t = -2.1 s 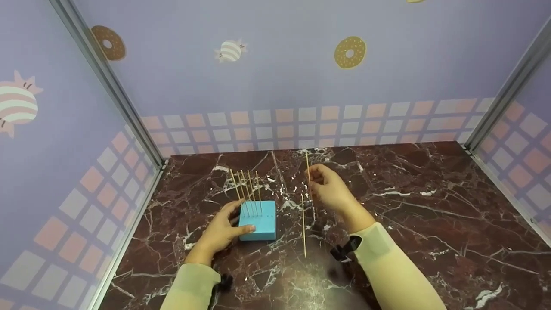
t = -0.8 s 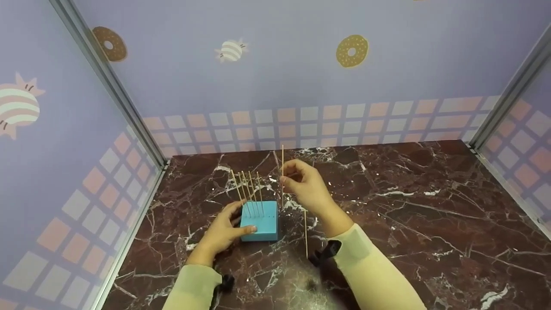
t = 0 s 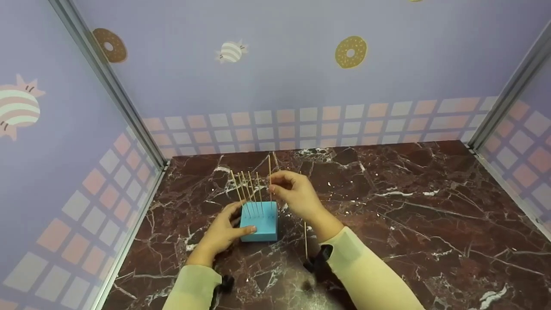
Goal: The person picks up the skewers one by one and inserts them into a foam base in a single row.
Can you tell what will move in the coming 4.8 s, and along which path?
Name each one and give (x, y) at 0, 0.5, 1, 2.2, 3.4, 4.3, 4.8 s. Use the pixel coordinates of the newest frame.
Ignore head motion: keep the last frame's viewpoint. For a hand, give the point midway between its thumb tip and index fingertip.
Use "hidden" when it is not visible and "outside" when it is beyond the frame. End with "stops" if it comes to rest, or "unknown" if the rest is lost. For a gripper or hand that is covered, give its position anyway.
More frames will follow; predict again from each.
thin bamboo skewer: (270, 184) (267, 188) (265, 190) stops
right hand: (265, 182) (261, 184) (260, 188) (260, 194) (281, 185) (299, 200) (298, 213)

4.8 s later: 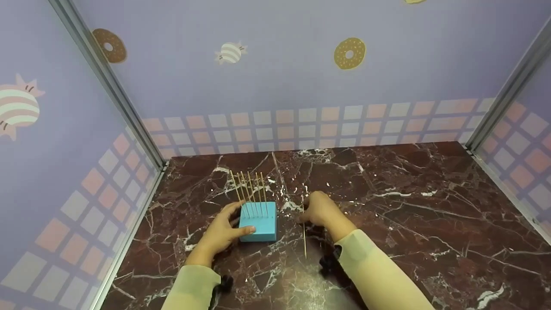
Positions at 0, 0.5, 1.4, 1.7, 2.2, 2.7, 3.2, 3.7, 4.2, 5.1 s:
thin bamboo skewer: (304, 226) (307, 226) (311, 219) (309, 210) (302, 196) (293, 184) (282, 180) (274, 185) (270, 189) (268, 194)
right hand: (297, 214) (296, 212) (302, 209) (300, 199) (296, 188) (289, 179) (278, 175) (270, 179) (267, 183) (265, 191)

